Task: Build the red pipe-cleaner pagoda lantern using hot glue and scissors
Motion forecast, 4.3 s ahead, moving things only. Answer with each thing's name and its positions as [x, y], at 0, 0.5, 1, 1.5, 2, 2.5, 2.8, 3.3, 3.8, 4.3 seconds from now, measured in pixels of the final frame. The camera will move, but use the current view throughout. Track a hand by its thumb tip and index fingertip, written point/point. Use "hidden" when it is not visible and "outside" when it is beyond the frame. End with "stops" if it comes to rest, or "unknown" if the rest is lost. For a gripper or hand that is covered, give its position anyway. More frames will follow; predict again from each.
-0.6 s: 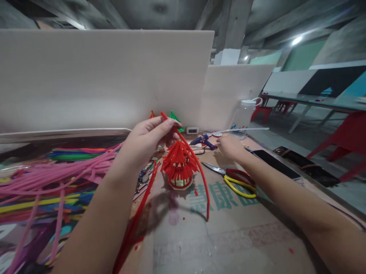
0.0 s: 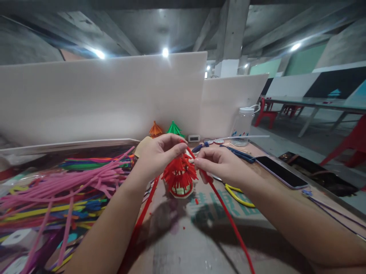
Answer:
long red pipe cleaner: [218, 196] [227, 201] [226, 202] [225, 203] [226, 203] [227, 205] [227, 206] [227, 205] [223, 209] [217, 218]
left hand: [190, 146]/[187, 145] [177, 140]/[174, 144] [181, 148]/[182, 150] [182, 150]/[185, 151] [184, 154]/[186, 155] [182, 154]/[185, 153] [184, 154]/[186, 154] stops
right hand: [189, 161]/[198, 170] [195, 167]/[200, 175] [193, 169]/[197, 176] [193, 167]/[196, 174] [192, 166]/[195, 172] [194, 168]/[197, 174] [193, 167]/[196, 173] [192, 166]/[196, 172] [193, 175]/[198, 180] [188, 178]/[191, 186]

